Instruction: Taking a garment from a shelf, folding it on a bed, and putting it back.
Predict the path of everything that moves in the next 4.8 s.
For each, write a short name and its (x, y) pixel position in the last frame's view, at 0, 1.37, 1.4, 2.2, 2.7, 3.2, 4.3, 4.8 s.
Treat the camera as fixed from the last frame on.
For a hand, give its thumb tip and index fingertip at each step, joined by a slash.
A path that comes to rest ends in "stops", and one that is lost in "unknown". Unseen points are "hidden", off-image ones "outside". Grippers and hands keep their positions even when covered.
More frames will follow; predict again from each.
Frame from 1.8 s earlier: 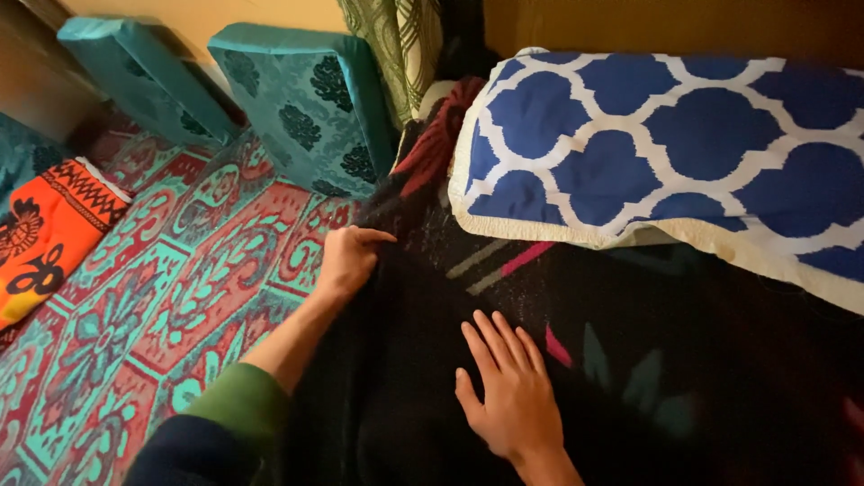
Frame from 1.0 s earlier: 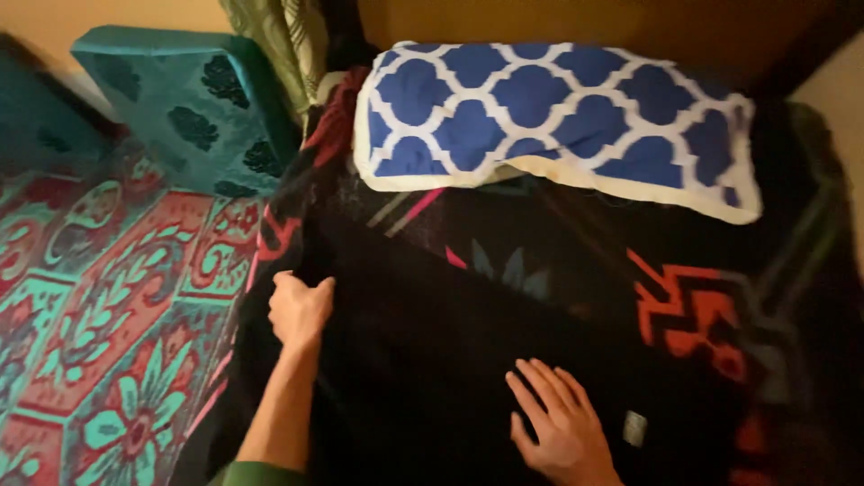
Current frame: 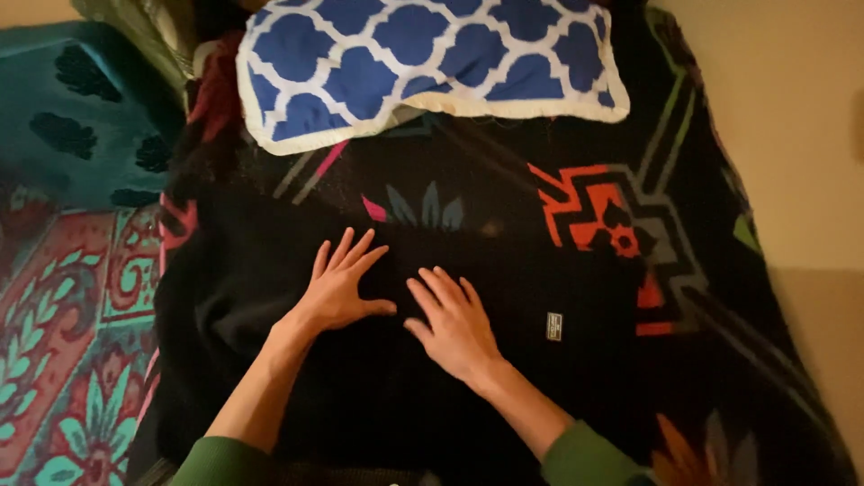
black sweater: (405, 344) (427, 339) (428, 338) (435, 338) (438, 337) (396, 306) (427, 365) (401, 357)
left hand: (397, 314)/(385, 249) (283, 238)/(284, 244) (274, 247)/(282, 244) (338, 332)/(329, 320) (351, 309)/(334, 322) (290, 218)/(281, 194) (398, 468)/(375, 433) (297, 471)/(314, 443)
right hand: (414, 314)/(415, 282) (575, 294)/(588, 277) (579, 291)/(592, 275) (625, 281)/(635, 287) (627, 293)/(654, 292) (447, 296)/(459, 248) (503, 449)/(509, 441) (561, 471)/(550, 455)

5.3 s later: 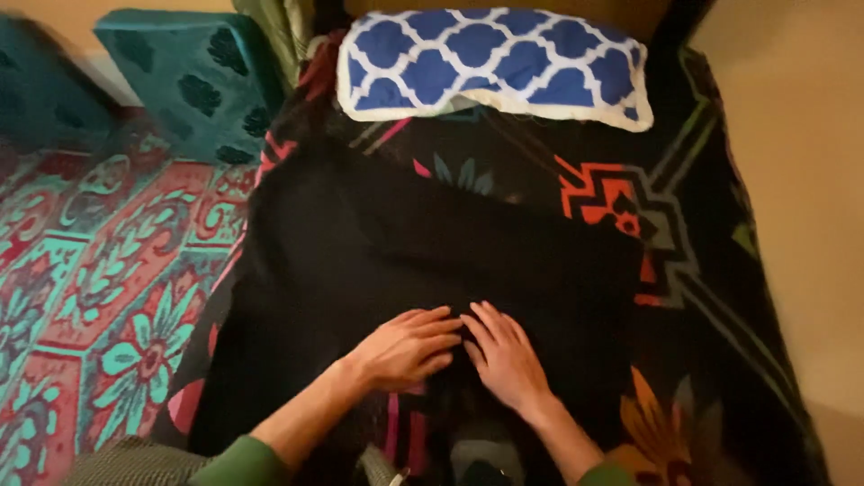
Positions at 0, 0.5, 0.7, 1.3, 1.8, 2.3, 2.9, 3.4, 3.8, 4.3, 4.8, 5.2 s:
black sweater: (425, 277) (426, 269) (431, 276) (405, 265) (422, 273) (456, 236) (451, 232) (445, 228) (449, 228) (453, 226) (446, 244) (452, 227)
left hand: (432, 346)/(437, 335) (434, 339)/(442, 307) (343, 282)/(330, 256) (405, 377)/(443, 325) (319, 348)/(327, 331) (367, 204)/(362, 198) (447, 228)/(441, 203) (440, 216)/(449, 193) (451, 195)/(445, 191) (442, 212)/(438, 174) (350, 258)/(337, 268) (389, 201)/(400, 193)
right hand: (470, 339)/(467, 313) (475, 349)/(474, 313) (477, 350)/(482, 312) (584, 376)/(630, 357) (552, 395)/(544, 381) (611, 262)/(601, 255) (520, 259)/(532, 230) (588, 246)/(599, 237) (599, 232)/(613, 225) (516, 253)/(531, 219) (495, 250)/(497, 232) (430, 212)/(432, 207)

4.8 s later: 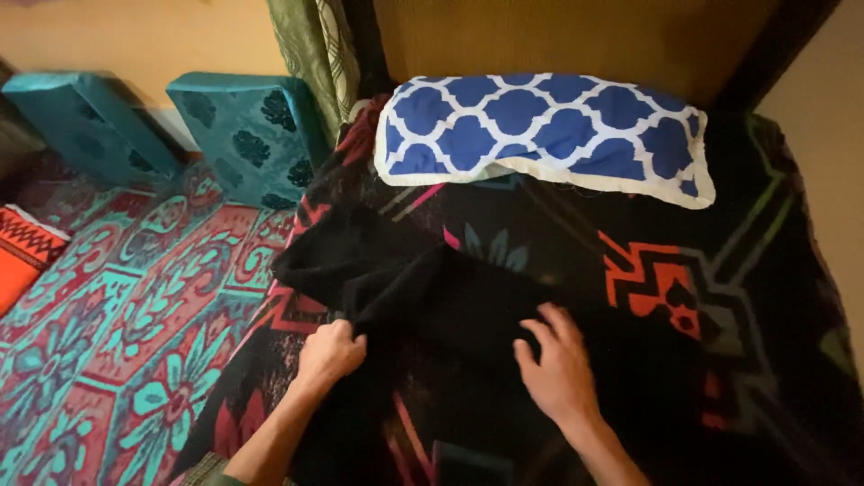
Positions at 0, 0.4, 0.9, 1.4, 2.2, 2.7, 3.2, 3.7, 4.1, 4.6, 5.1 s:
black sweater: (466, 324) (471, 319) (420, 272) (428, 254) (457, 280) (477, 308) (499, 317) (489, 306) (485, 312) (490, 319) (469, 304)
left hand: (363, 335)/(349, 343) (405, 285)/(417, 276) (364, 276)/(352, 263) (316, 243)/(306, 243) (343, 252)/(351, 244) (308, 248)/(347, 245) (330, 241)/(348, 247) (351, 239)/(343, 252) (340, 257)/(338, 259) (341, 280)/(338, 271) (314, 252)/(316, 274)
right hand: (518, 343)/(521, 322) (447, 301)/(450, 294) (443, 60)/(435, 53) (515, 98)/(524, 96) (617, 252)/(617, 217) (683, 387)/(692, 371) (755, 410)/(772, 397) (708, 385)/(716, 376) (730, 383)/(737, 380) (746, 409)/(755, 405) (522, 275)/(535, 253)

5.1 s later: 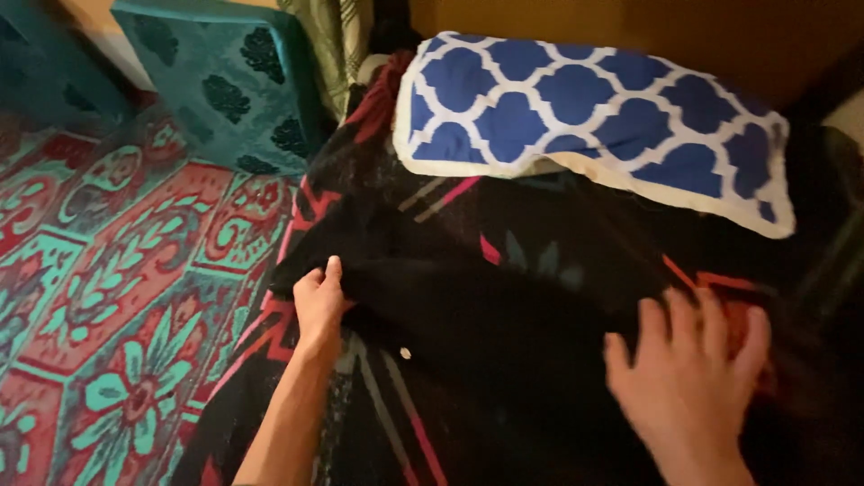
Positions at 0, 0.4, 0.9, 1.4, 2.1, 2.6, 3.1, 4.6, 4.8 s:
black sweater: (520, 337) (509, 329) (518, 338) (516, 346) (514, 332) (515, 331) (524, 345) (527, 349) (541, 351)
left hand: (332, 257)/(334, 287) (349, 253)/(331, 283) (359, 265)/(349, 279) (356, 266)/(344, 284) (351, 274)/(347, 285) (345, 261)/(334, 294) (375, 283)/(368, 293) (345, 273)/(322, 269) (322, 260)/(322, 267)
right hand: (618, 331)/(638, 306) (469, 317)/(457, 289) (495, 265)/(552, 300) (488, 324)/(502, 317) (487, 234)/(497, 241) (470, 374)/(477, 342) (628, 439)/(595, 384) (768, 474)/(809, 485) (790, 433)/(841, 436)

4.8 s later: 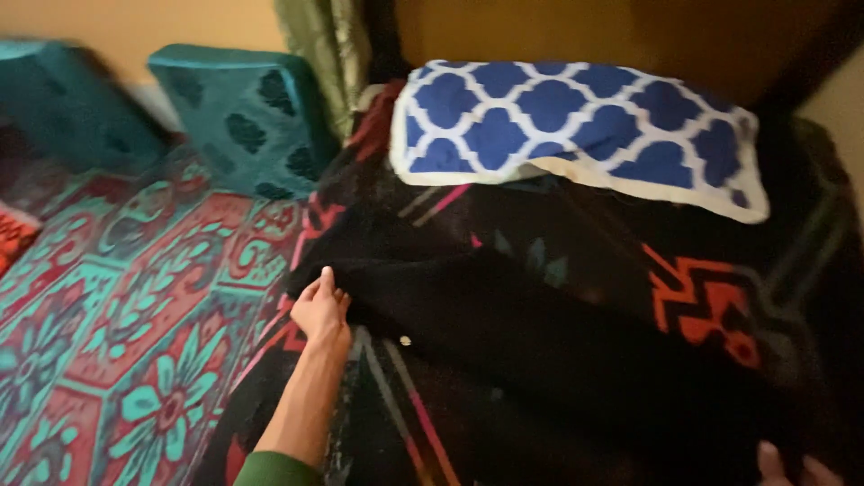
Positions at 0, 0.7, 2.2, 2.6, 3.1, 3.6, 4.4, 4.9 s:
black sweater: (527, 337) (524, 329) (495, 321) (495, 321) (489, 322) (509, 332) (502, 344) (497, 336)
left hand: (328, 270)/(328, 278) (327, 276)/(314, 284) (527, 320)/(524, 283) (529, 320)/(524, 284) (535, 319)/(527, 285) (558, 350)/(560, 315) (681, 371)/(664, 371) (588, 347)/(576, 312)
right hand: (759, 396)/(807, 396) (804, 218)/(788, 196) (848, 420)/outside outside (728, 426)/(761, 450) (797, 451)/(824, 472) (673, 417)/(697, 393) (631, 394)/(649, 352)

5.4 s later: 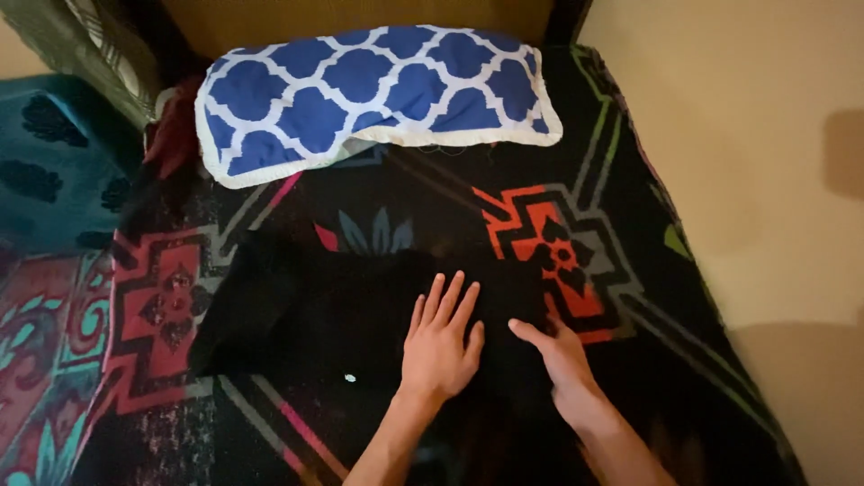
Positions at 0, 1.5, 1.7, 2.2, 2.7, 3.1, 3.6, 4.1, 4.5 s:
black sweater: (371, 313) (416, 336) (415, 341) (415, 340) (404, 325) (353, 283) (381, 328) stops
left hand: (480, 324)/(476, 283) (383, 321)/(388, 288) (387, 322)/(378, 280) (391, 324)/(375, 282) (368, 297)/(357, 281) (215, 261)/(294, 259) (351, 324)/(353, 293) (370, 336)/(362, 291) (335, 326)/(305, 299)
right hand: (510, 320)/(527, 304) (389, 346)/(380, 308) (419, 319)/(412, 282) (468, 335)/(465, 300) (397, 316)/(432, 292) (341, 378)/(302, 333) (378, 355)/(365, 340) (402, 351)/(388, 319) (414, 342)/(421, 299)

